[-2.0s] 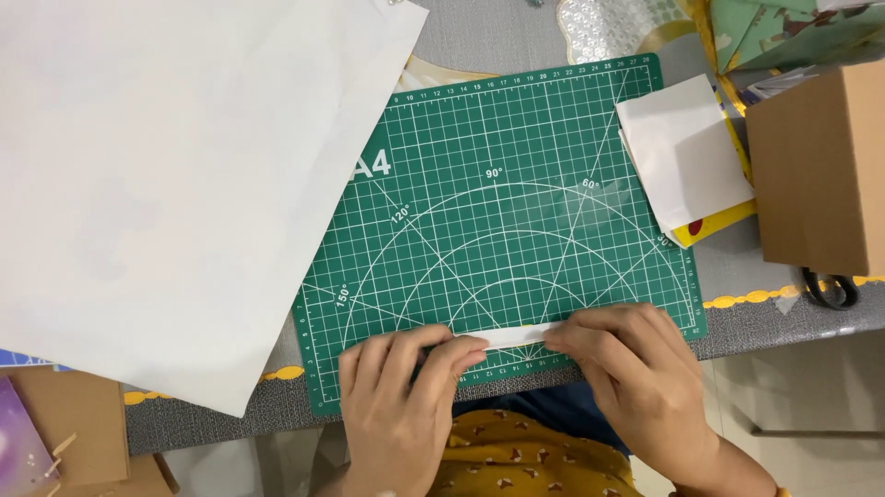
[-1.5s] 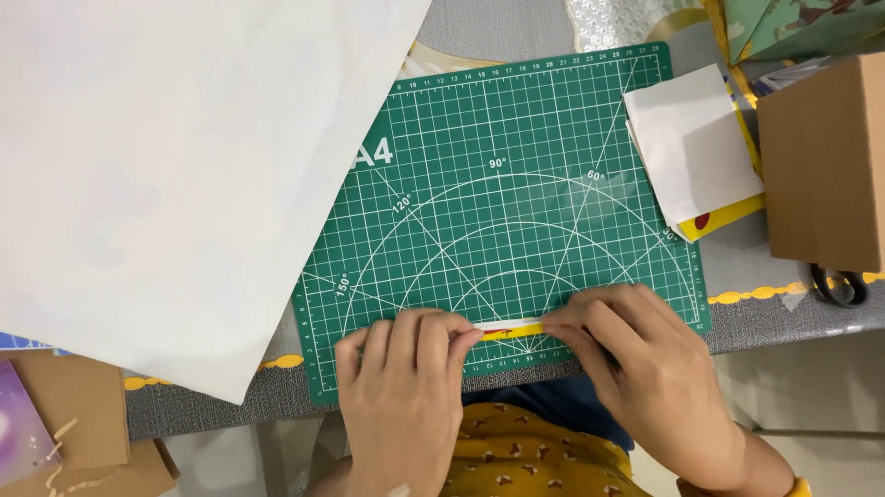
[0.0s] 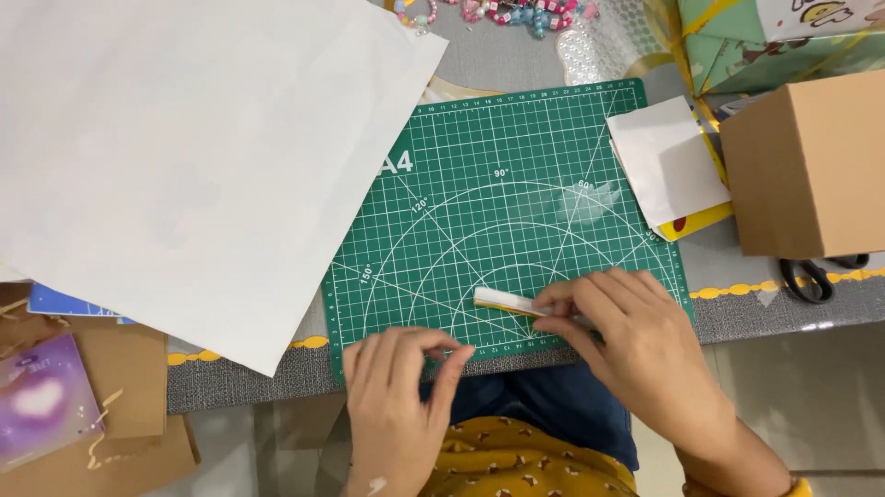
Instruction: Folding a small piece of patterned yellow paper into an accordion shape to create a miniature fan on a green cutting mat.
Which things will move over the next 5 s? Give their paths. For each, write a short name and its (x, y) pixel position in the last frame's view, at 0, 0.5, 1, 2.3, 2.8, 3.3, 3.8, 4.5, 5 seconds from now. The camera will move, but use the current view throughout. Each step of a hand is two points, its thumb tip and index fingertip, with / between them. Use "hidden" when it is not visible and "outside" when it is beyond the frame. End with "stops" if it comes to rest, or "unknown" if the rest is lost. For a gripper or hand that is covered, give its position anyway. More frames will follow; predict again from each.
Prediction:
yellow patterned paper fan: (526, 305) (511, 330) (519, 312) (508, 320) (508, 316) (518, 321) (520, 320) (550, 321) (550, 327)
small piece of clear tape: (376, 485) (454, 459) (433, 446) (392, 454) (382, 452) hidden hidden (414, 453) hidden
left hand: (470, 350)/(453, 353) (507, 316)/(524, 299) (514, 337)/(518, 321) (477, 320)/(451, 328) (452, 327)/(485, 315) (464, 343)/(487, 322) (428, 354)/(472, 322) (527, 328)/(528, 317) (559, 338)/(543, 327)
right hand: (540, 322)/(545, 308) (543, 392)/(601, 329) (550, 324)/(536, 305) (550, 312)/(549, 307) (558, 303)/(524, 292) (620, 333)/(527, 315) (649, 326)/(570, 298) (572, 327)/(570, 313) (561, 355)/(568, 340)

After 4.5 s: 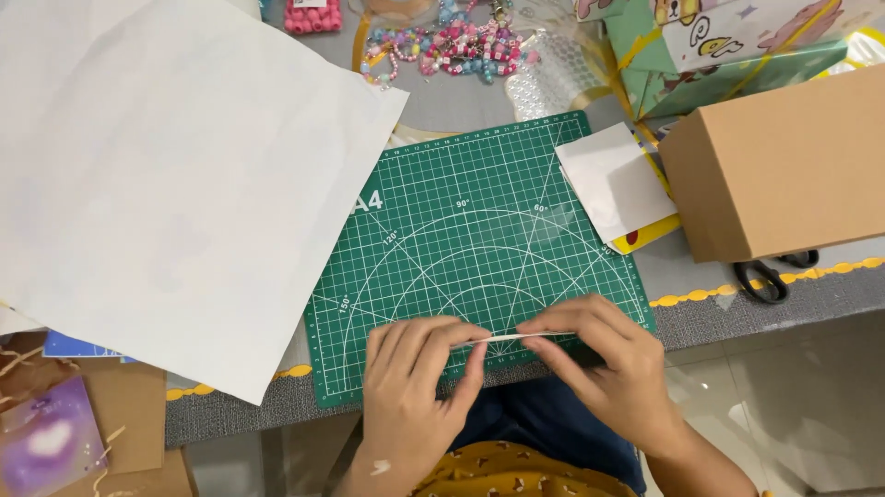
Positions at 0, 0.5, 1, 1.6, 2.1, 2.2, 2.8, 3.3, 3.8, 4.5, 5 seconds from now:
yellow patterned paper fan: (506, 337) (505, 342) (509, 344) (525, 345) (550, 341) (550, 341) (543, 342) (526, 350) (510, 336) (503, 337) (500, 327)
small piece of clear tape: (380, 468) hidden hidden hidden (392, 448) (391, 447) (385, 452) (391, 441) (397, 445) (410, 444) (391, 435)
left hand: (485, 345)/(485, 334) (509, 351)/(494, 341) (511, 356)/(506, 347) (509, 345)/(511, 332) (526, 363)/(519, 325) (523, 362)/(522, 327) (515, 360)/(518, 329) (510, 348)/(502, 339) (500, 350)/(496, 338) (489, 342)/(484, 346) (491, 339)/(484, 332)
right hand: (527, 341)/(524, 328) (522, 369)/(528, 354) (511, 384)/(510, 389) (533, 382)/(545, 378) (544, 363)/(563, 355) (545, 362)/(564, 351) (541, 361)/(560, 314) (542, 366)/(557, 347) (528, 334)/(525, 329) (510, 327)/(507, 318) (511, 320)/(514, 318)

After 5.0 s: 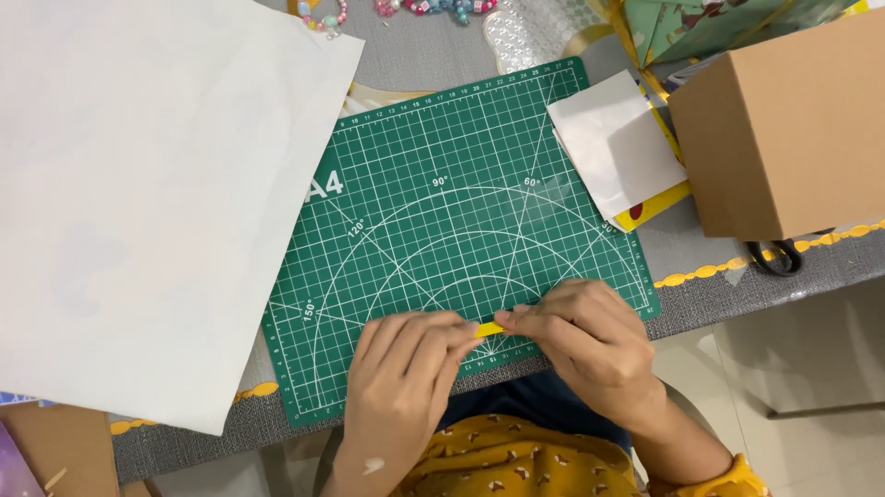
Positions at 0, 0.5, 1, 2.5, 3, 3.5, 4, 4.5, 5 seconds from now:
small piece of clear tape: (372, 465) (369, 465) (361, 467) (390, 494) outside (377, 491) stops
left hand: (479, 343)/(471, 335) (477, 336)/(471, 306) (469, 337)/(466, 318) (472, 348)/(473, 347) (471, 369)/(476, 355) (472, 370)/(476, 356) (473, 368)/(474, 357) (469, 369)/(473, 358) (513, 399)/(472, 356)
right hand: (501, 321)/(505, 319) (521, 337)/(533, 296) (508, 328)/(505, 314) (513, 323)/(513, 317) (516, 310)/(507, 300) (514, 303)/(516, 289) (507, 304)/(505, 289) (506, 305)/(507, 290) (501, 300)/(506, 287)

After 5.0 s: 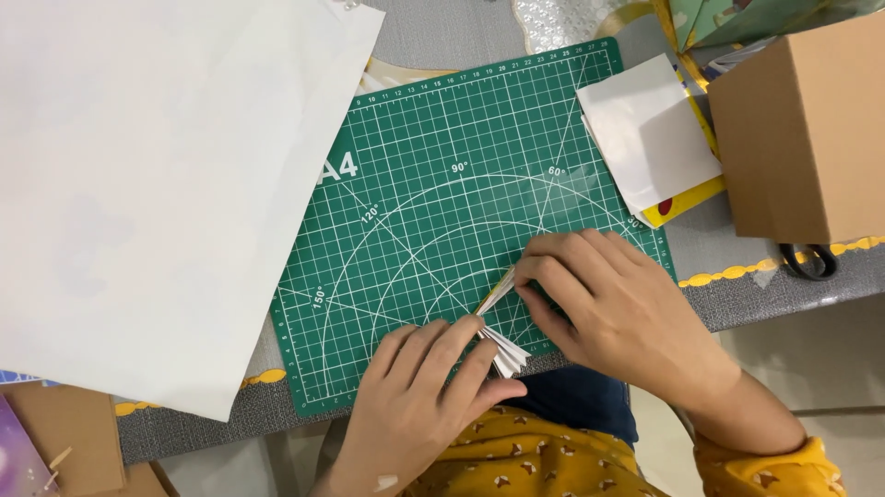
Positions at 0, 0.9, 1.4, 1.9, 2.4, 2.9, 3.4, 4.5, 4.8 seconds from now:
yellow patterned paper fan: (498, 324) (504, 325) (508, 318) (520, 324) (521, 326) (519, 329) (517, 323) (503, 330) (505, 332)
small piece of clear tape: (386, 482) (398, 486) (414, 484) (421, 479) (434, 483) (399, 496) (396, 492) hidden hidden
left hand: (527, 392)/(486, 346) (493, 356)/(493, 350) (504, 360)/(507, 347) (524, 365)/(514, 345) (533, 368)/(523, 345) (493, 362)/(500, 353) (501, 337)/(502, 341) (478, 328)/(483, 350) (477, 326)/(482, 346)
right hand: (520, 290)/(527, 277) (527, 318)/(536, 308) (533, 301)/(537, 282) (541, 336)/(552, 324) (548, 345)/(553, 332) (545, 323)/(556, 321) (538, 318)/(542, 315) outside/(451, 495) (469, 489)/(438, 480)

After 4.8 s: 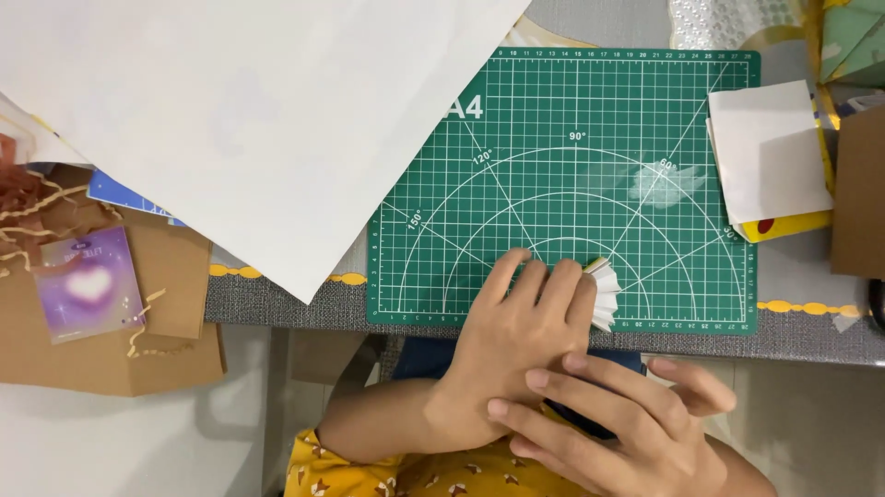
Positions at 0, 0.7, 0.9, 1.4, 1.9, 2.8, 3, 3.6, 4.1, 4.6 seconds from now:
small piece of clear tape: hidden hidden hidden (517, 428) hidden hidden hidden (628, 299) (625, 297) (633, 304)
left hand: (579, 279)/(571, 303) (579, 280)/(574, 294) (578, 280)/(577, 297) (595, 278)/(579, 294) (580, 275)/(574, 302) (573, 281)/(576, 298) (594, 279)/(574, 299) (593, 290)/(581, 292) stops
right hand: (534, 424)/(507, 407) (527, 435)/(517, 418) (519, 453)/(517, 426) (538, 456)/(524, 437) (529, 436)/(516, 429) (579, 473)/(503, 408) (595, 476)/(519, 408) (638, 307)/(646, 307) (655, 294)/(652, 304) (602, 336)/(652, 309)

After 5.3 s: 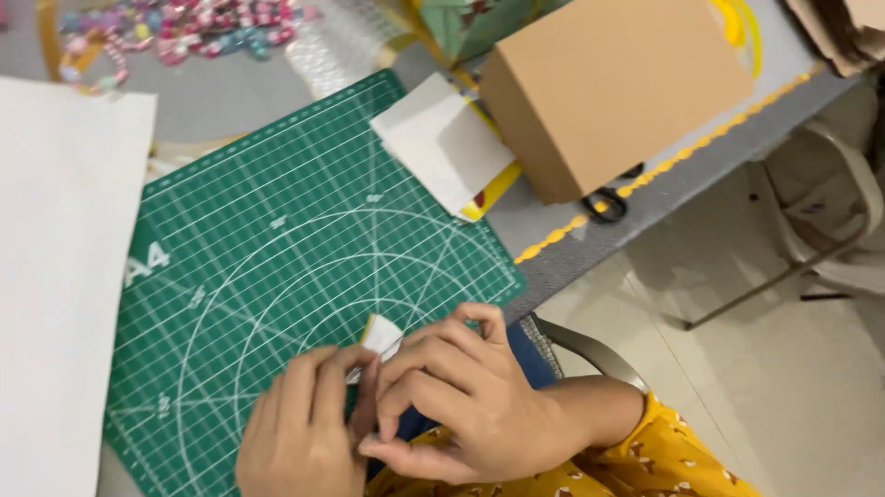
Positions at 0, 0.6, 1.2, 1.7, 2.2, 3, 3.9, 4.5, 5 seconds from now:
small piece of clear tape: (559, 259) (654, 202) stops
small piece of clear tape: (583, 232) (583, 232) (583, 232) (583, 232) (579, 236) (607, 228) (364, 487) (444, 429) (399, 354)
left hand: (367, 356)/(363, 353) (363, 364)/(362, 355) (363, 369)/(357, 359) (362, 365)/(359, 356) (368, 363)/(360, 357) (381, 354)/(363, 354) (352, 353)/(350, 372) stops
right hand: (364, 440)/(391, 424) (654, 198)/(671, 213) (644, 246)/(645, 242) (626, 253)/(631, 251) (575, 232)/(604, 235) (622, 216)/(625, 224) (385, 487)/(366, 483) (437, 418)/(458, 405) (398, 340)/(409, 341)

